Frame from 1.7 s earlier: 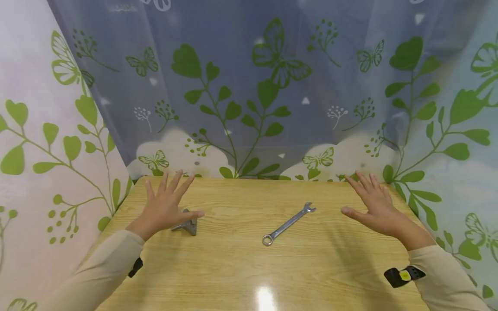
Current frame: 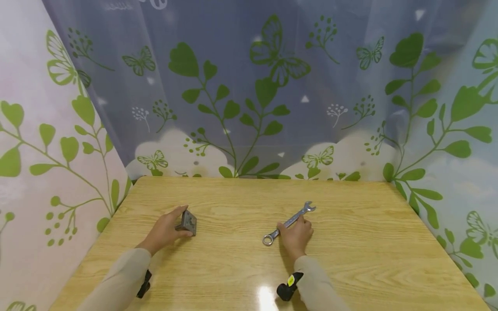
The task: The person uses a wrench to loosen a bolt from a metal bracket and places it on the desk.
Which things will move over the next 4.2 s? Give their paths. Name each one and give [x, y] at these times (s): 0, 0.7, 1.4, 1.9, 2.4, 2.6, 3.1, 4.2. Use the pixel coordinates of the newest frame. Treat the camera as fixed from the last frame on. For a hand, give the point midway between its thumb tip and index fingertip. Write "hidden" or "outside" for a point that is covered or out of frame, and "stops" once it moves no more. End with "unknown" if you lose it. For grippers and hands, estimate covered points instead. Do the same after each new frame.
silver combination wrench: [289, 224] [297, 226] [296, 226] [292, 226] [287, 231] [283, 233] [277, 239] [278, 246]
gray metal bracket with bolt: [188, 222] [189, 223] [191, 222] [204, 212] [216, 208] [223, 210] [234, 213] [240, 220]
left hand: [193, 216] [193, 216] [196, 217] [207, 207] [218, 204] [224, 205] [235, 209] [242, 216]
right hand: [287, 216] [294, 225] [296, 225] [291, 225] [285, 230] [280, 233] [273, 237] [273, 243]

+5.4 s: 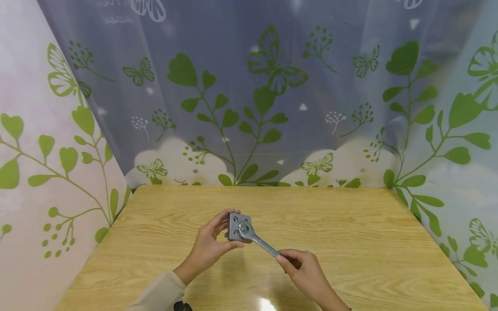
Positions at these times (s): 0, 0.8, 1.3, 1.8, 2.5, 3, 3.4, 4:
silver combination wrench: [277, 254] [277, 255] [283, 246] [287, 238] [298, 242] [285, 248] [278, 253] [274, 257]
gray metal bracket with bolt: [240, 227] [243, 230] [247, 240] [258, 261] [252, 241] [248, 229] stops
left hand: [240, 223] [246, 225] [250, 234] [260, 253] [254, 233] [251, 224] stops
right hand: [274, 251] [273, 253] [281, 243] [285, 234] [296, 238] [284, 247] [275, 252] [271, 254]

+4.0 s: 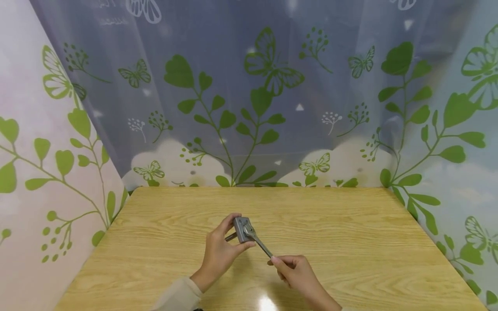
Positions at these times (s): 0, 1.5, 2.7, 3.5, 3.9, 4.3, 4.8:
silver combination wrench: [272, 257] [289, 239] [289, 239] [277, 249] [275, 249] [280, 237] [284, 222]
gray metal bracket with bolt: [244, 230] [257, 261] [247, 230] [246, 224] [246, 224] [248, 228] [255, 243]
left hand: [249, 225] [259, 252] [250, 224] [250, 219] [248, 220] [248, 222] [256, 234]
right hand: [269, 255] [285, 236] [289, 237] [274, 245] [273, 245] [279, 232] [281, 217]

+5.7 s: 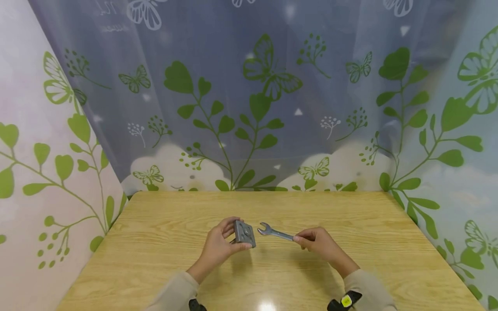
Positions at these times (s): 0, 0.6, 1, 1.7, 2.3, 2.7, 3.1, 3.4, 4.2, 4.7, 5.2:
silver combination wrench: [293, 238] [276, 249] [268, 255] [266, 258] [275, 247] [281, 237] [278, 233] [279, 233] [291, 253] [277, 260] [271, 264]
gray metal bracket with bolt: [244, 233] [243, 229] [241, 229] [240, 229] [245, 234] [250, 244] [253, 257] [255, 257] [250, 241] [246, 235] [245, 233]
left hand: [246, 227] [245, 223] [244, 223] [244, 223] [246, 227] [251, 237] [254, 246] [256, 248] [251, 233] [250, 229] [248, 229]
right hand: [291, 234] [274, 247] [265, 251] [263, 252] [273, 243] [277, 232] [275, 228] [276, 229] [289, 248] [274, 256] [266, 261]

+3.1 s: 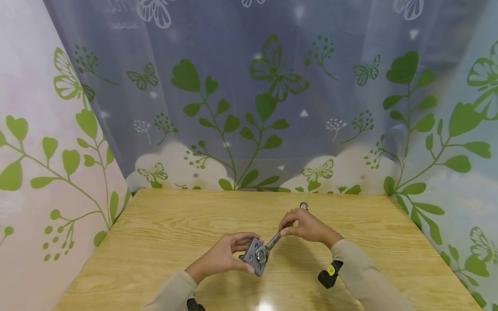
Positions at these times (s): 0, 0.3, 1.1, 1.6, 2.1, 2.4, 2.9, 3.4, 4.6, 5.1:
silver combination wrench: [281, 233] [282, 234] [294, 254] [279, 261] [273, 265] [272, 267] [272, 265] [277, 262] [286, 246] [300, 247]
gray metal bracket with bolt: [256, 257] [258, 257] [253, 240] [249, 234] [248, 233] [248, 234] [248, 234] [249, 239] [258, 269] [250, 245]
left hand: [257, 246] [259, 248] [254, 233] [253, 229] [252, 228] [252, 229] [252, 230] [250, 232] [262, 258] [252, 238]
right hand: [278, 229] [279, 230] [291, 249] [276, 257] [268, 261] [267, 262] [267, 260] [273, 257] [281, 243] [293, 242]

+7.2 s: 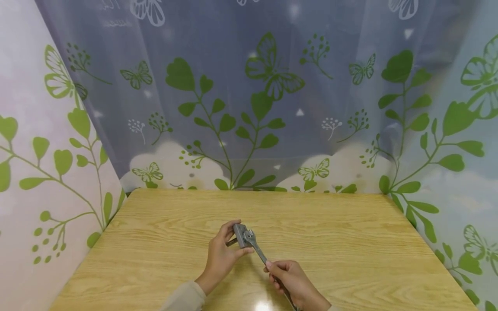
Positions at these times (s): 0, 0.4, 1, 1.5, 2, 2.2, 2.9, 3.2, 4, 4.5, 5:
silver combination wrench: [269, 265] [272, 265] [279, 261] [283, 253] [283, 251] [280, 254] [272, 257] [271, 261] [268, 263] [266, 261] [275, 258]
gray metal bracket with bolt: [243, 236] [244, 238] [244, 239] [247, 248] [239, 231] [235, 228] [240, 231] stops
left hand: [247, 231] [247, 232] [248, 233] [248, 236] [241, 224] [240, 221] [244, 225] stops
right hand: [263, 262] [266, 262] [274, 258] [279, 249] [280, 248] [276, 250] [267, 253] [265, 256] [263, 259] [261, 259] [270, 256]

